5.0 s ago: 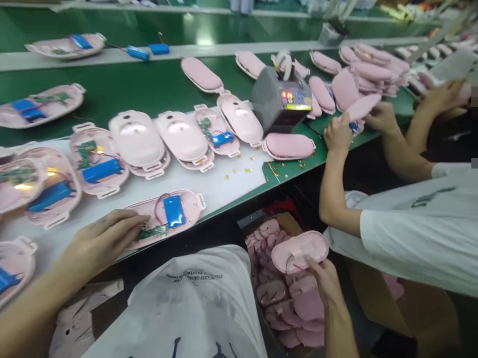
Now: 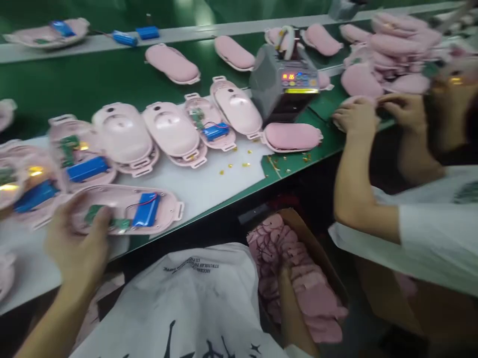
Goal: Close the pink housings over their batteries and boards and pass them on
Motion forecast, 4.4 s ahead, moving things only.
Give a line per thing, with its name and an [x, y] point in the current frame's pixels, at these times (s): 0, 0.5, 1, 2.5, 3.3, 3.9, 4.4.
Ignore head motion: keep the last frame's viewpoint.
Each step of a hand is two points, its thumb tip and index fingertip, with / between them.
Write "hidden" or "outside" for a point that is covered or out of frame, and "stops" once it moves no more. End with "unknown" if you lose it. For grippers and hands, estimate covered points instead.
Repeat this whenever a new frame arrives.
pink housing base with battery and board: [123, 212] [170, 216] [159, 218] [154, 223] stops
pink housing lid with wires: hidden hidden [204, 246] [112, 205] [106, 201] [123, 194] [137, 189]
left hand: [106, 209]/[101, 194] [124, 225]/[134, 218] [108, 216]/[119, 211] [110, 225]/[120, 222] [85, 215]/[92, 198] unknown

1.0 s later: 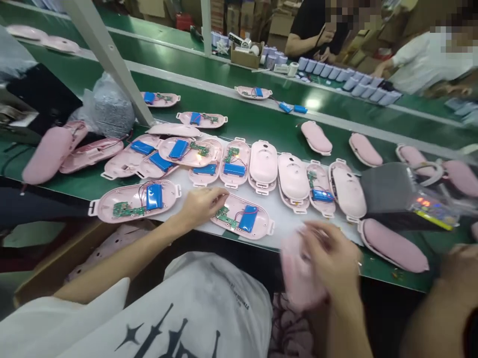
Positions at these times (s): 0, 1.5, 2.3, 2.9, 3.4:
pink housing lid with wires: [300, 271] [241, 195] [233, 188] [242, 189] [249, 190]
left hand: [225, 197]/[227, 196] [232, 207]/[232, 206] [224, 191]/[227, 181] unknown

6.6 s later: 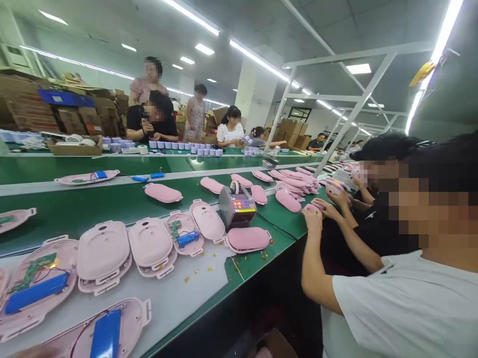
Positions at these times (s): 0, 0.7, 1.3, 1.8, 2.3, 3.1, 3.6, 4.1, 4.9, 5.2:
pink housing lid with wires: hidden hidden [98, 344] [121, 336] [15, 349] [16, 350] [67, 326] [45, 332] [3, 345] [22, 336]

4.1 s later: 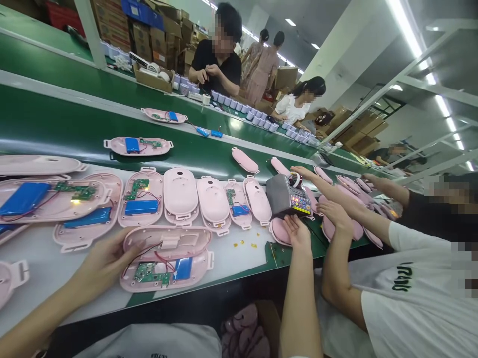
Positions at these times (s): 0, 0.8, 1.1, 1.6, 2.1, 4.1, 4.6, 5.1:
pink housing base with battery and board: [166, 271] [166, 271] [166, 271] [166, 271] [155, 290] hidden hidden hidden
pink housing lid with wires: [158, 242] [139, 240] [144, 237] [158, 244] [148, 279] hidden hidden hidden
pink housing base with battery and board: [7, 283] [7, 283] [7, 283] [7, 283] [7, 283] [7, 283] [143, 260] [160, 257]

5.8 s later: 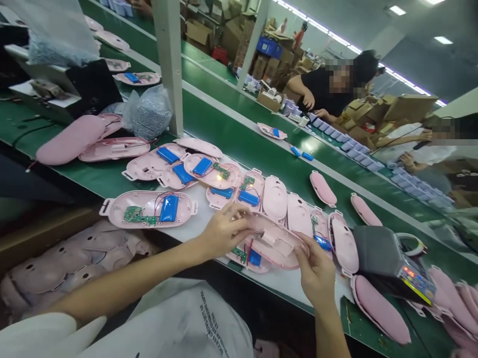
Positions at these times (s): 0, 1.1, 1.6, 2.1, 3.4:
pink housing lid with wires: [275, 242] [247, 218] [249, 221] [257, 221] [243, 217]
left hand: [251, 227]/[253, 228] [255, 218]/[242, 206] [246, 211]/[234, 207] [243, 216]/[238, 207] [242, 220]/[245, 216]
right hand: [296, 248]/[292, 237] [247, 218]/[253, 219] unknown

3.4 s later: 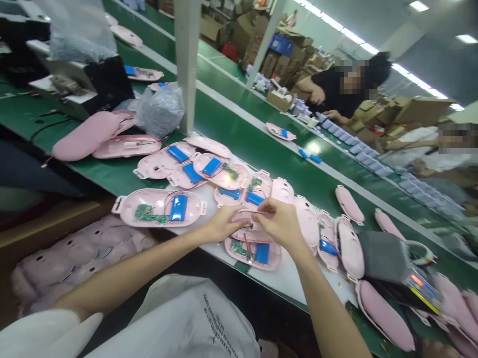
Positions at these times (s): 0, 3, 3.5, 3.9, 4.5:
pink housing base with battery and board: [252, 250] [269, 266] stops
pink housing lid with wires: [250, 218] [276, 254] [289, 250] [293, 252] [274, 236]
left hand: [249, 221]/[252, 217] [249, 230]/[246, 232] [259, 234]/[257, 236] [278, 239]/[277, 239] [274, 241]/[273, 225]
right hand: [253, 214]/[255, 213] [399, 291]/[388, 295] [296, 270]/[295, 237] [304, 248]/[305, 226] [280, 237]/[280, 242]

